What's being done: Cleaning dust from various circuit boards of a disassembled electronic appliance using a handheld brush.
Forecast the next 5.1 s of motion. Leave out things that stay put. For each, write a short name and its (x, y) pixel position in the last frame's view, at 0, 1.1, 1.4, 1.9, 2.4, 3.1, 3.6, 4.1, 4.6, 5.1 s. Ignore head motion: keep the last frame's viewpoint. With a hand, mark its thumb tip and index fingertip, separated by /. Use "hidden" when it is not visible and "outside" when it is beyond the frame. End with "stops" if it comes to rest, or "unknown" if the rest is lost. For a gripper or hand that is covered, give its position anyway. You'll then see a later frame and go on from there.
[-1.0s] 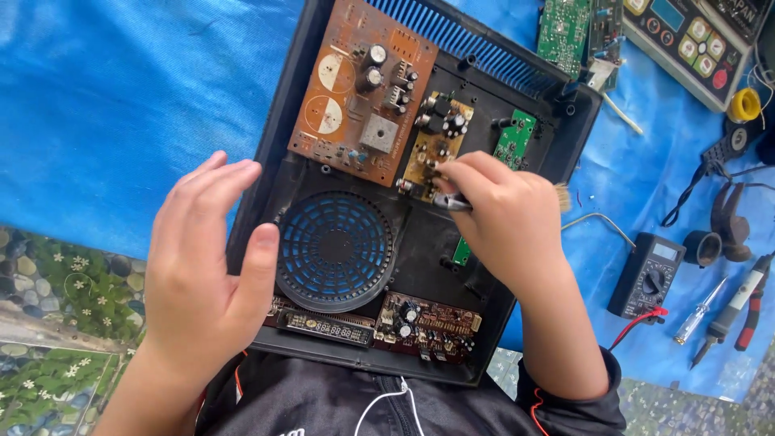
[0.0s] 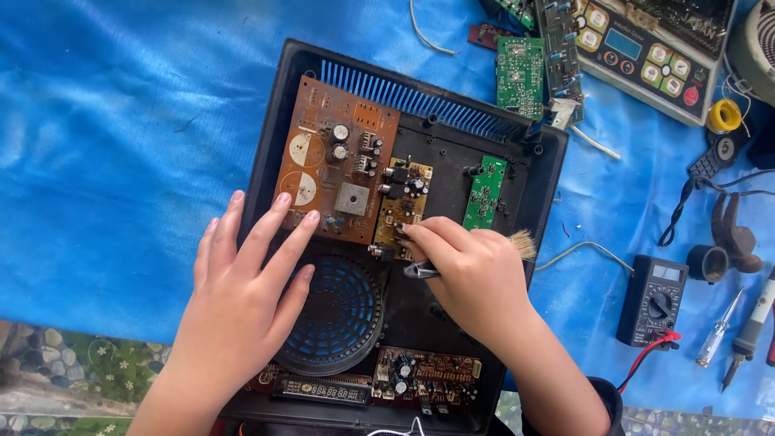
black-handled brush: (470, 258) (467, 259) (476, 261) (604, 82) (591, 63) outside (636, 198) (555, 230) (543, 228) (546, 233)
brown power circuit board with green underside: (519, 76) (519, 76) (519, 76) (519, 76) (561, 58) (608, 127) (504, 152) (450, 89) (397, 103) (365, 106)
narrow green circuit board: (482, 206) (482, 206) (482, 206) (482, 206) (482, 206) (482, 206) (482, 206) (482, 241) (481, 242) (487, 245)
left hand: (307, 274)/(316, 219) (304, 274)/(314, 221) (286, 269)/(287, 206) (189, 227)/(209, 184) (191, 226)/(216, 187) (361, 302)/(392, 154) (522, 36)/(619, 98) (470, 0)/(524, 25) (347, 20)/(461, 2) (356, 133)/(452, 54)
right hand: (417, 244)/(410, 232) (437, 251)/(409, 232) (416, 246)/(416, 225) (540, 78)/(572, 67) (568, 68)/(564, 64) (682, 111)/(653, 111) (590, 160)/(558, 157) (475, 230)/(515, 233) (471, 231)/(507, 231) (475, 238)/(511, 234)

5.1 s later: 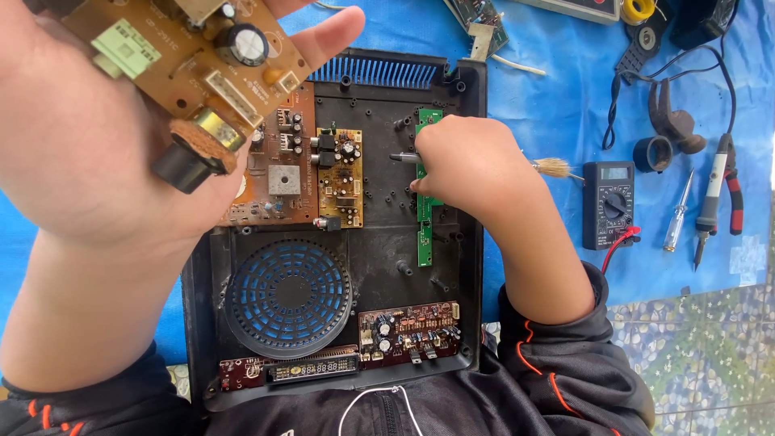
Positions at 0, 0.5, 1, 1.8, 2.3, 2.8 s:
black-handled brush: (482, 162) (604, 160) (503, 235) (531, 239) (592, 182) (486, 240)
brown power circuit board with green underside: (182, 61) (258, 81) (332, 101) (255, 67) (248, 75) (341, 117)
narrow green circuit board: (427, 189) (427, 206) stops
right hand: (418, 186)/(451, 172) (683, 117)/(596, 140) (499, 334)/(481, 268) (537, 276)/(495, 249) (681, 240)/(570, 204) (544, 333)/(484, 267)

